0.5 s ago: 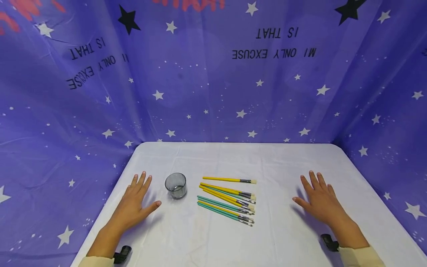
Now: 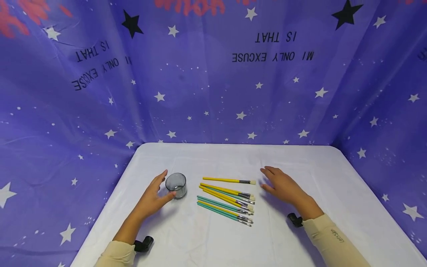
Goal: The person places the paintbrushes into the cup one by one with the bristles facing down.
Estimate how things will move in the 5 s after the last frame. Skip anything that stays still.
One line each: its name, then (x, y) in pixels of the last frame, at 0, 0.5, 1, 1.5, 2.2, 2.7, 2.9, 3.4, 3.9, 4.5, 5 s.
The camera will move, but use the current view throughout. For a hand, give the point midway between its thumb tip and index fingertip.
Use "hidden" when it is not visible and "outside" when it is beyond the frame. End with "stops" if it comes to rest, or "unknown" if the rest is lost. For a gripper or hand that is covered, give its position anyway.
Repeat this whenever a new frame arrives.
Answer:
wide yellow paintbrush: (230, 180) (230, 180) (228, 181) (227, 181) (225, 177) (220, 173) (217, 173) (210, 161) (203, 155) (189, 171) (185, 170)
right hand: (262, 178) (231, 176) (215, 178) (209, 183) (207, 175) (204, 161) (203, 157) (211, 143) (214, 139) (196, 158) (196, 171)

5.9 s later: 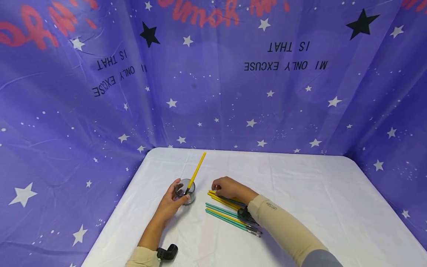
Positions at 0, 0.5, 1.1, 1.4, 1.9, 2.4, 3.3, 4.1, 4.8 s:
yellow paintbrush: (234, 200) (234, 199) (232, 193) (228, 187) (218, 178) (209, 162) (196, 175) stops
right hand: (214, 194) (214, 194) (212, 184) (211, 173) (211, 157) (215, 143) (204, 159) (209, 184) (216, 194)

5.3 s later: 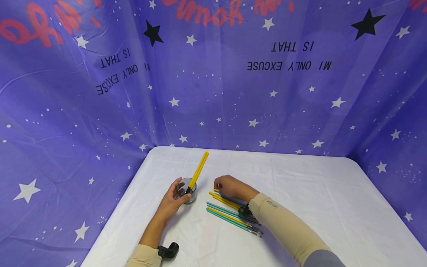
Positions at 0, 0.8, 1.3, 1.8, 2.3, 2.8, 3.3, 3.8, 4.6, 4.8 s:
thin yellow paintbrush: (237, 199) (233, 191) (225, 185) (215, 176) (211, 163) (201, 175) (198, 178) stops
right hand: (217, 191) (214, 177) (213, 165) (216, 153) (221, 146) (211, 156) (205, 163) (208, 177) (219, 196) (220, 197)

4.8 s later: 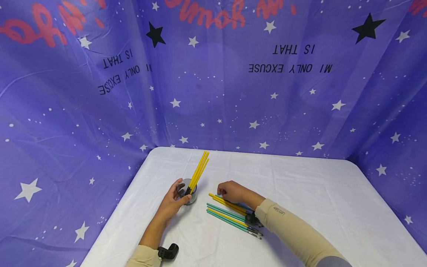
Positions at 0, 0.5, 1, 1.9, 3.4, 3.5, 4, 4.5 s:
teal paintbrush: (238, 205) (238, 205) (237, 199) (222, 185) (200, 179) stops
right hand: (220, 198) (220, 198) (220, 189) (215, 168) (207, 165) (206, 167) (208, 186) (213, 198)

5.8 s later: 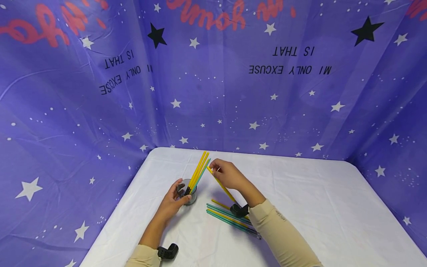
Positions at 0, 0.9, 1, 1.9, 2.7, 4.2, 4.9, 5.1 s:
yellow paintbrush: (225, 190) (214, 162) (214, 160) (200, 178) stops
slim yellow paintbrush: (236, 211) (236, 211) (236, 211) (236, 211) (236, 211) (226, 188) (214, 165) (209, 167)
right hand: (211, 172) (223, 145) (223, 144) (209, 163) (209, 192) (215, 171) (223, 149) (221, 152)

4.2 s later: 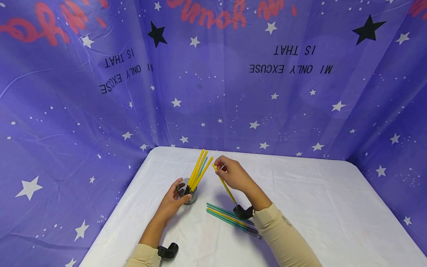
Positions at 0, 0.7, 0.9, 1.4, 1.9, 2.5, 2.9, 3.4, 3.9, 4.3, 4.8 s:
slim yellow paintbrush: (226, 188) (214, 165) (210, 166) (201, 178) stops
teal paintbrush: (233, 214) (233, 214) (233, 214) (233, 214) (233, 214) (233, 214) (233, 215) (233, 210) (231, 199) (222, 189) (217, 176)
right hand: (215, 170) (224, 148) (221, 151) (211, 163) (206, 180) (211, 203) (212, 206) (213, 200) (212, 185) (215, 171) (223, 158)

